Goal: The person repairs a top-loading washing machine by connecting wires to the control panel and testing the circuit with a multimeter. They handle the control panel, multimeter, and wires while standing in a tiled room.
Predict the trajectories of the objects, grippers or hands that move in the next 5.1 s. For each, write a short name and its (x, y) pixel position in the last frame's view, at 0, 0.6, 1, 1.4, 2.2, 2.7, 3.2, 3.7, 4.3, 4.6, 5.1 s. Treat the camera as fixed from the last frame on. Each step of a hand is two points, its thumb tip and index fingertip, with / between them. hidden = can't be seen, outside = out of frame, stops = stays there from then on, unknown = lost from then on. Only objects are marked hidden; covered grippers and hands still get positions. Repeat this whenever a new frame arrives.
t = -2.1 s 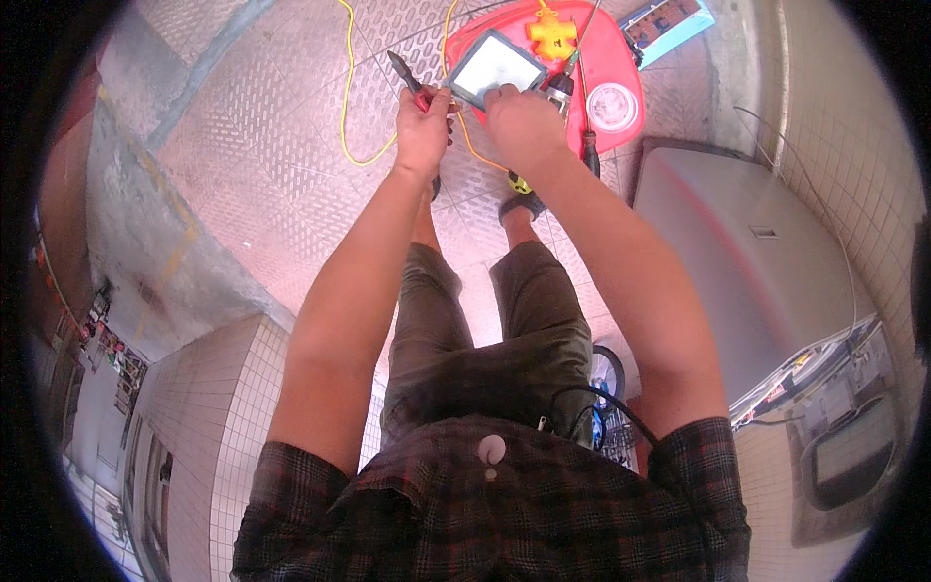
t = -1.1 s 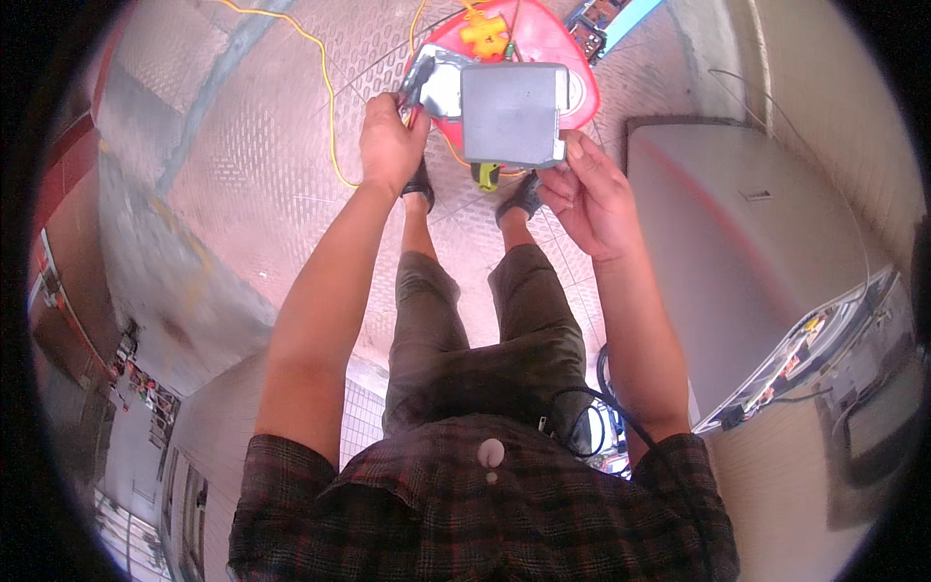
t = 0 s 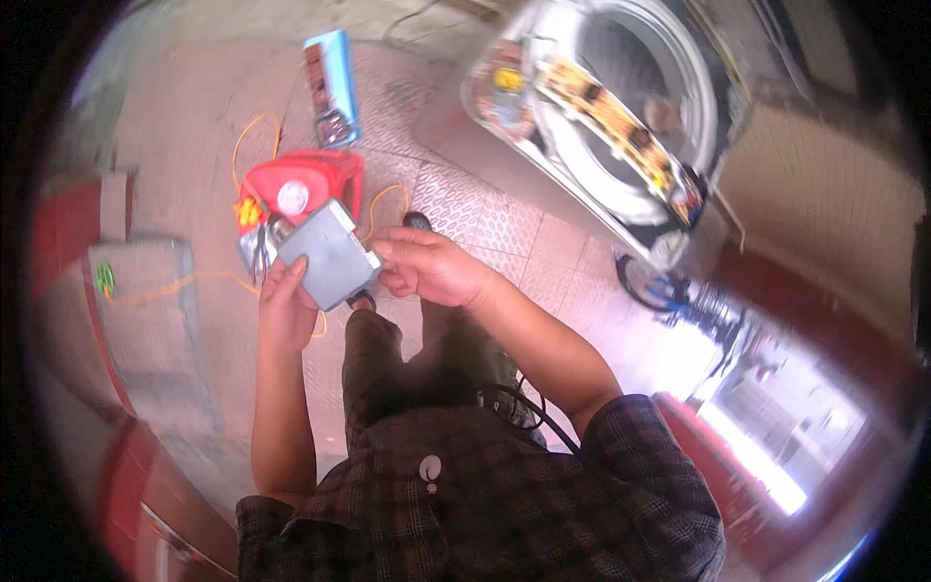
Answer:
gray square plastic cover: (329, 255) (646, 271) (683, 243) (686, 228) (683, 235) (681, 234) (670, 268) (662, 251) (667, 240) (665, 247) (677, 232)
left hand: (296, 262)/(302, 232) (621, 289)/(623, 263) (660, 242)/(653, 232) (660, 225)/(650, 220) (670, 249)/(662, 239) (662, 235)/(656, 225) (648, 261)/(647, 258) (639, 240)/(641, 239) (638, 249)/(640, 245) (645, 261)/(643, 257) (656, 243)/(652, 243)
right hand: (382, 243)/(367, 250) (681, 282)/(684, 260) (703, 259)/(715, 244) (706, 242)/(719, 232) (677, 270)/(710, 223) (676, 269)/(709, 221) (670, 298)/(698, 258) (683, 282)/(674, 267) (695, 269)/(690, 251) (687, 269)/(678, 251) (698, 240)/(690, 222)

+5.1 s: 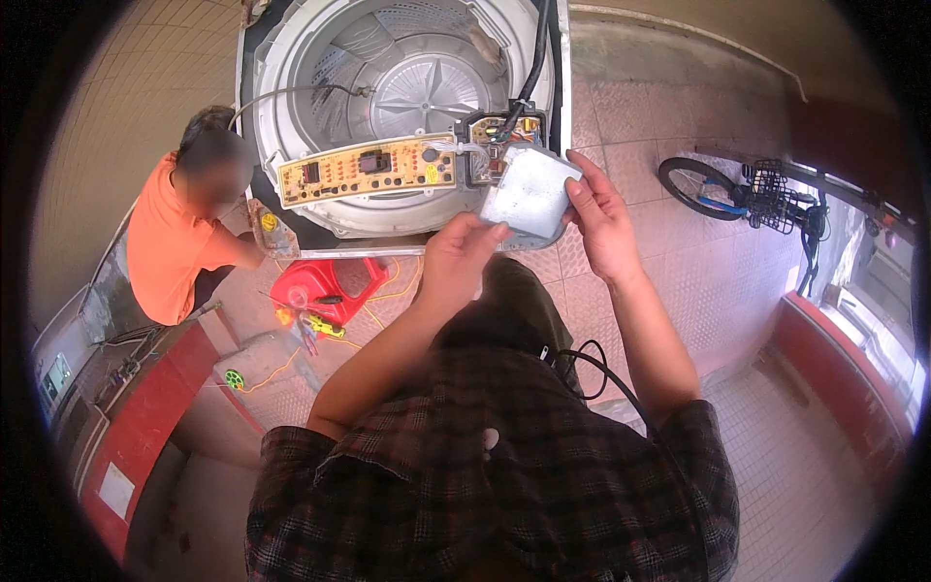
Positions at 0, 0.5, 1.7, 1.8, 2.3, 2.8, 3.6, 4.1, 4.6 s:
gray square plastic cover: (531, 192) (520, 199) (506, 215) (507, 212) (516, 215) (522, 237) (532, 266) (499, 276) (494, 272)
left hand: (497, 229)/(498, 228) (487, 230)/(494, 216) (481, 241)/(486, 231) (482, 240)/(486, 225) (486, 237)/(494, 225) (496, 257)/(501, 247) (512, 297)/(523, 295) (487, 308)/(494, 311) (482, 303)/(486, 311)
right hand: (570, 183)/(565, 158) (558, 196)/(560, 159) (523, 182)/(517, 178) (522, 179)/(518, 176) (541, 170)/(527, 170) (546, 214)/(548, 205) (555, 233)/(549, 226) (509, 250)/(504, 243) (509, 250)/(507, 238)

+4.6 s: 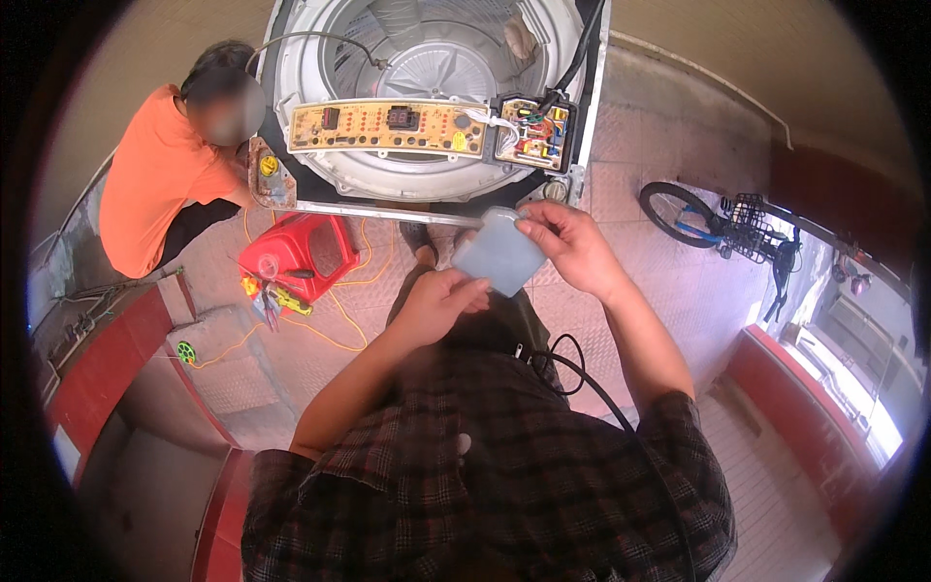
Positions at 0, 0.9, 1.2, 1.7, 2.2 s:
gray square plastic cover: (500, 252) (503, 212) (514, 209) (542, 162) (528, 132)
left hand: (483, 283)/(481, 293) (486, 245)/(495, 249) (505, 248)/(511, 250) (513, 234)/(519, 228) (500, 239)/(502, 225)
right hand: (523, 229)/(520, 219) (516, 233)/(538, 165) (527, 255)/(544, 169) (559, 210)/(564, 133) (551, 173)/(547, 103)

